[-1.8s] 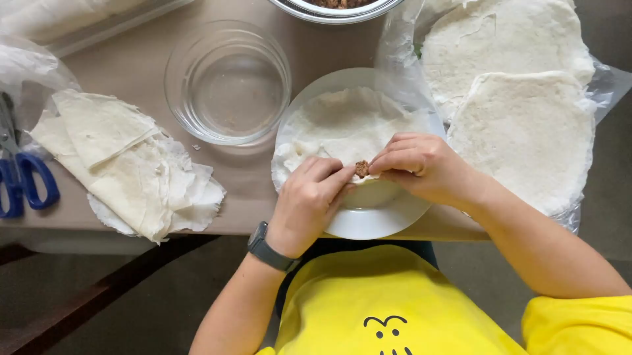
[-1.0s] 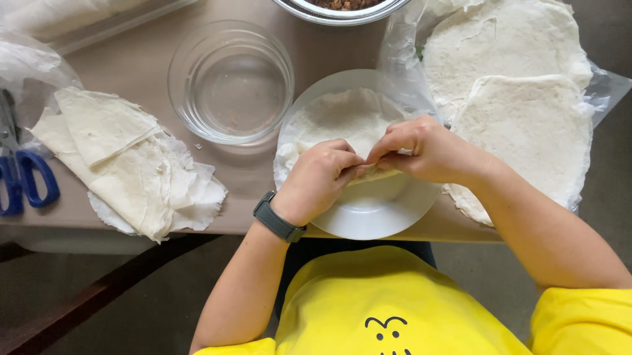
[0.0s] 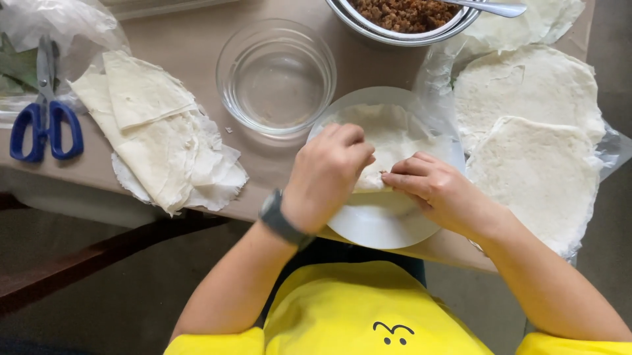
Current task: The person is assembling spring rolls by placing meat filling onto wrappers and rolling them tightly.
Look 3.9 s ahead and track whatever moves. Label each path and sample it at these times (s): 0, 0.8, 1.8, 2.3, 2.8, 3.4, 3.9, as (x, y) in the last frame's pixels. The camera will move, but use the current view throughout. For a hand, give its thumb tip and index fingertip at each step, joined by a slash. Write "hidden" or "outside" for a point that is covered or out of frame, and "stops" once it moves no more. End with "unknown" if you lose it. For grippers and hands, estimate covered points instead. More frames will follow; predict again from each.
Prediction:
spring roll wrapper with meat filling: (383, 153) (377, 150) (380, 143) (381, 143) (380, 146) (382, 144) (369, 146)
left hand: (370, 154)/(362, 161) (376, 178)/(373, 181) (377, 177)/(376, 174) (375, 175)/(375, 170) (374, 170)/(373, 167) (376, 170)/(369, 169) (347, 178)/(344, 166)
right hand: (394, 185)/(386, 183) (392, 187)/(387, 181) (391, 177)/(386, 167) (388, 175)/(387, 168) (388, 169)/(391, 168) (387, 166)/(385, 165) (391, 166)/(383, 163)

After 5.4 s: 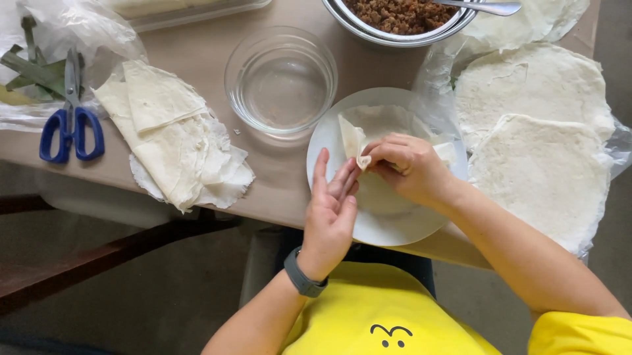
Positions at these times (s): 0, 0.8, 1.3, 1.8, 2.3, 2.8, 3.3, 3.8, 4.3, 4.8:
left hand: (355, 200)/(321, 150) (387, 199)/(398, 158) (405, 196)/(421, 152) (406, 189)/(421, 158) (407, 185)/(419, 159) (371, 175)/(391, 163) (372, 167)/(373, 158) (367, 174)/(366, 165) (375, 160)/(363, 161) (391, 164)/(385, 150)
right hand: (366, 164)/(368, 165) (438, 175)/(424, 159) (427, 168)/(424, 167) (441, 161)/(446, 146) (429, 166)/(442, 141) (412, 172)/(401, 162) (409, 168)/(398, 157) (404, 165)/(400, 157) (405, 157)/(399, 147) (402, 150)/(402, 148)

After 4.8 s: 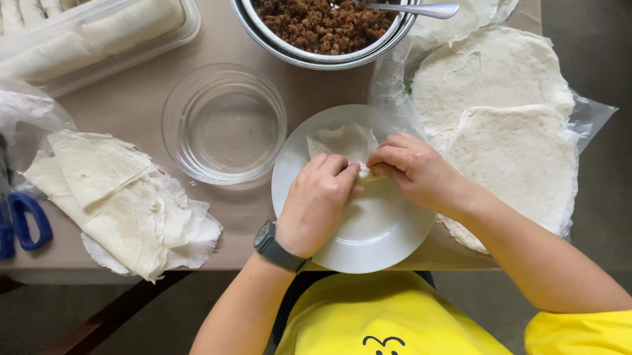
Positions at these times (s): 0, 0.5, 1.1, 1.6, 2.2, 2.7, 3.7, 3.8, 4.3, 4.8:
spring roll wrapper with meat filling: (354, 158) (361, 162) (350, 159) (340, 170) (345, 175) (346, 176) (348, 175) (347, 187) (348, 180) (345, 180)
left hand: (362, 186)/(354, 172) (363, 176)/(347, 178) (340, 174)/(344, 162) (290, 167)/(280, 142) (336, 145)/(351, 158) (318, 141)/(331, 140) (329, 128)/(345, 122) (363, 119)/(377, 139) (312, 163)/(329, 169) (316, 175)/(320, 164)
right hand: (371, 167)/(371, 165) (369, 161)/(366, 161) (370, 172)/(361, 160) (346, 232)/(348, 180) (355, 220)/(348, 179) (355, 226)/(353, 183) (355, 227)/(352, 183) (355, 225)/(353, 182) (357, 228)/(353, 184) (364, 214)/(353, 184)

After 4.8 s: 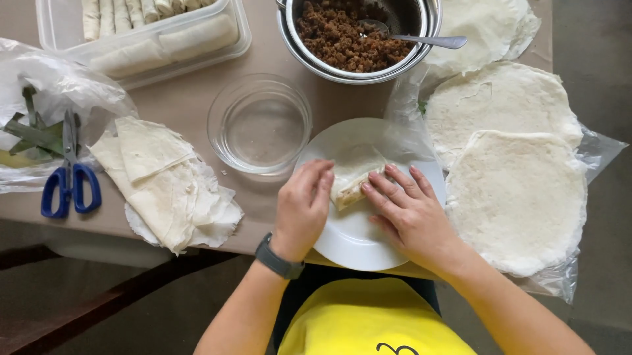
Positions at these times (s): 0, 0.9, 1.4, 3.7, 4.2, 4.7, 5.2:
spring roll wrapper with meat filling: (355, 183) (358, 176) (361, 178) (117, 12) (108, 15) (95, 18) (95, 18)
left hand: (329, 173)/(334, 165) (346, 189)/(349, 181) (351, 188)/(341, 188) outside/(145, 7) outside (173, 170)/(168, 158) (394, 203)/(402, 188)
right hand: (370, 217)/(362, 187) (371, 175)/(368, 173) (372, 168)/(371, 169) unknown

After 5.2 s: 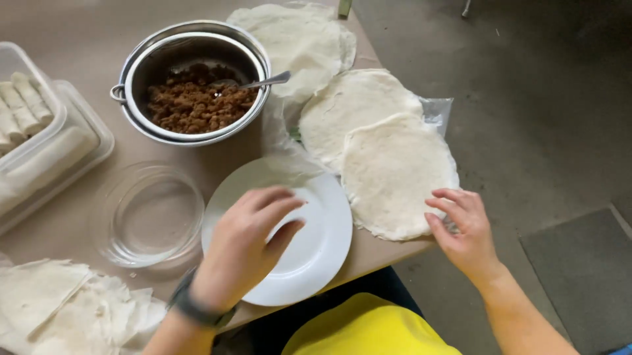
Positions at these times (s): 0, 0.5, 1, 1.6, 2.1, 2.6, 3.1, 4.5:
round white spring roll wrapper: (294, 47) (306, 36) (416, 78) (271, 176) (283, 222) (285, 216) (282, 209) (269, 165)
left hand: (296, 216)/(298, 199) (309, 83)/(314, 85) (398, 82)/(399, 80) (207, 209)/(220, 202) (241, 282)/(242, 259) (148, 303)/(127, 294) (331, 244)/(330, 237) (207, 197)/(183, 205)
right hand: (428, 214)/(427, 203) (423, 208)/(420, 197) (452, 141)/(517, 65) (350, 172)/(348, 170) (342, 253)/(325, 241) (385, 229)/(374, 217) (362, 228)/(356, 225) (313, 154)/(306, 157)

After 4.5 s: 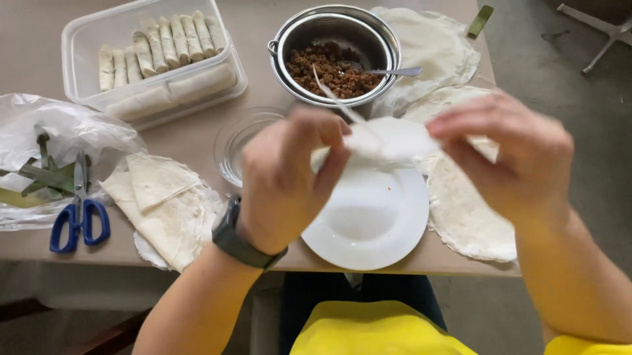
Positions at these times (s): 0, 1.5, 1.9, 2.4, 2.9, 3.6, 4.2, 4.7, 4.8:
round white spring roll wrapper: (385, 140) (361, 189) stops
half piece of spring roll wrapper: (158, 180) (158, 180) (166, 172) (116, 155) (290, 239) (376, 219) (370, 229) stops
left hand: (348, 143)/(334, 142) (154, 219)/(150, 208) (172, 193)/(167, 190) (106, 171)/(107, 163) (260, 219)/(269, 214) (339, 223)/(322, 183) (340, 212)/(338, 183) (303, 118)/(308, 94) (311, 111)/(316, 91)
right hand: (434, 139)/(433, 138) (403, 273)/(399, 236) (416, 262)/(411, 227) (370, 229)/(367, 193) (301, 219)/(287, 200) (421, 205)/(428, 198) (417, 197)/(432, 169) (383, 77)/(386, 72) (369, 78)/(372, 59)

